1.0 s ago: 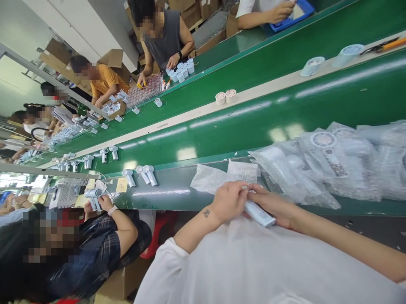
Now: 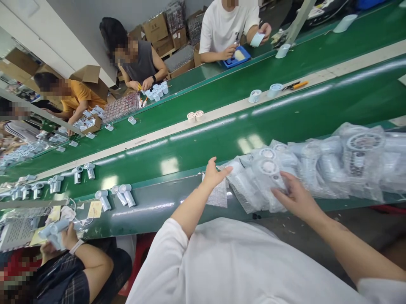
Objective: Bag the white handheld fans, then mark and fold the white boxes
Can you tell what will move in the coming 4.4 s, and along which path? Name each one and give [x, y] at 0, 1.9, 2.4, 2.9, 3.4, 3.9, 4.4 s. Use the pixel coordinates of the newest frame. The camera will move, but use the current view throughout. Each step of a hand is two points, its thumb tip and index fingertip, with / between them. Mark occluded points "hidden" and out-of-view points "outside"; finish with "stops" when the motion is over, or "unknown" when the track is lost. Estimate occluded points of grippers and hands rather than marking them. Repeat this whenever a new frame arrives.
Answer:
white handheld fan: [271, 176] hidden [262, 173] stops
white handheld fan: [127, 193] [127, 195] [208, 184] [225, 200] [246, 221] [243, 226] [243, 233]
clear bubble wrap bag: [217, 193] [217, 193] [204, 195] [206, 191] [218, 195] [214, 194] [218, 202]
left hand: [232, 169]/[217, 159] [134, 199]/[130, 203] [206, 208]/[206, 206] [209, 203]/[212, 204] [216, 209]/[218, 209] [215, 222]/[217, 218] [230, 234]/[231, 234]

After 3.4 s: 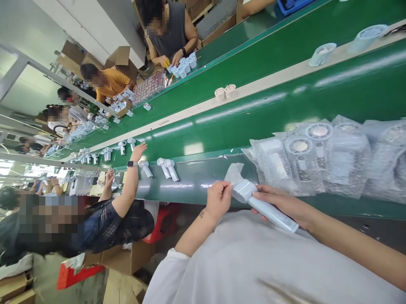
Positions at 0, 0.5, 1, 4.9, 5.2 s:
white handheld fan: [262, 204] [257, 212] [253, 218] hidden hidden
white handheld fan: [171, 169] [171, 169] [171, 169] [221, 269] [238, 265]
left hand: [229, 188]/[232, 189] [226, 199]/[230, 196] [241, 212]/[242, 213] unknown
right hand: [250, 194]/[249, 190] [245, 199]/[245, 188] [243, 203]/[255, 201] [193, 302]/[197, 290] [208, 303]/[205, 289]

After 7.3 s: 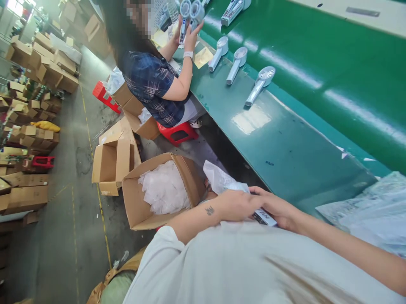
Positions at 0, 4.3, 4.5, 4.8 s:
white handheld fan: [260, 85] hidden [204, 195] [237, 207]
clear bubble wrap bag: hidden [168, 185] [176, 177] [200, 187]
left hand: [252, 202]/[255, 198] [172, 183]/[170, 187] [185, 191]/[181, 191] [196, 199]/[200, 200]

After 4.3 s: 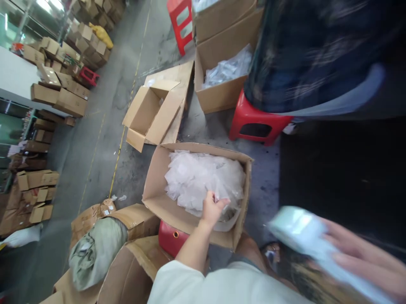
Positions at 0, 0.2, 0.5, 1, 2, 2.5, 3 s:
white handheld fan: hidden [309, 302] outside hidden hidden hidden hidden
clear bubble wrap bag: [219, 196] [267, 219] outside hidden hidden hidden hidden
left hand: [229, 200]/[220, 200] [281, 265]/[263, 248] outside unknown

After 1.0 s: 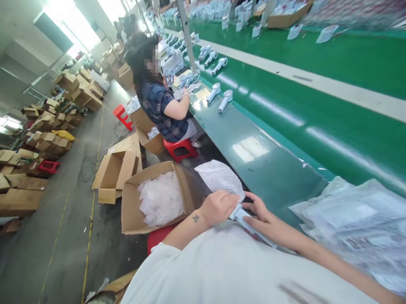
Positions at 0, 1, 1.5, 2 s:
white handheld fan: [246, 220] [275, 218] [271, 220] [286, 220]
clear bubble wrap bag: [220, 179] [264, 175] [262, 181] [274, 184]
left hand: [233, 203]/[236, 200] [263, 182]/[261, 190] [252, 194]/[257, 194] [268, 209]/[278, 207]
right hand: [243, 215]/[244, 193] [270, 212]/[270, 194] [270, 206]/[270, 205] [290, 205]/[285, 214]

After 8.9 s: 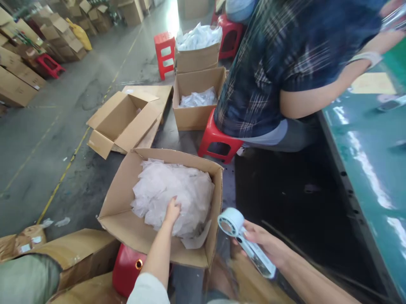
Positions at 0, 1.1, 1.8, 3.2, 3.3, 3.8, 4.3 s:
white handheld fan: [246, 241] outside hidden hidden hidden hidden hidden

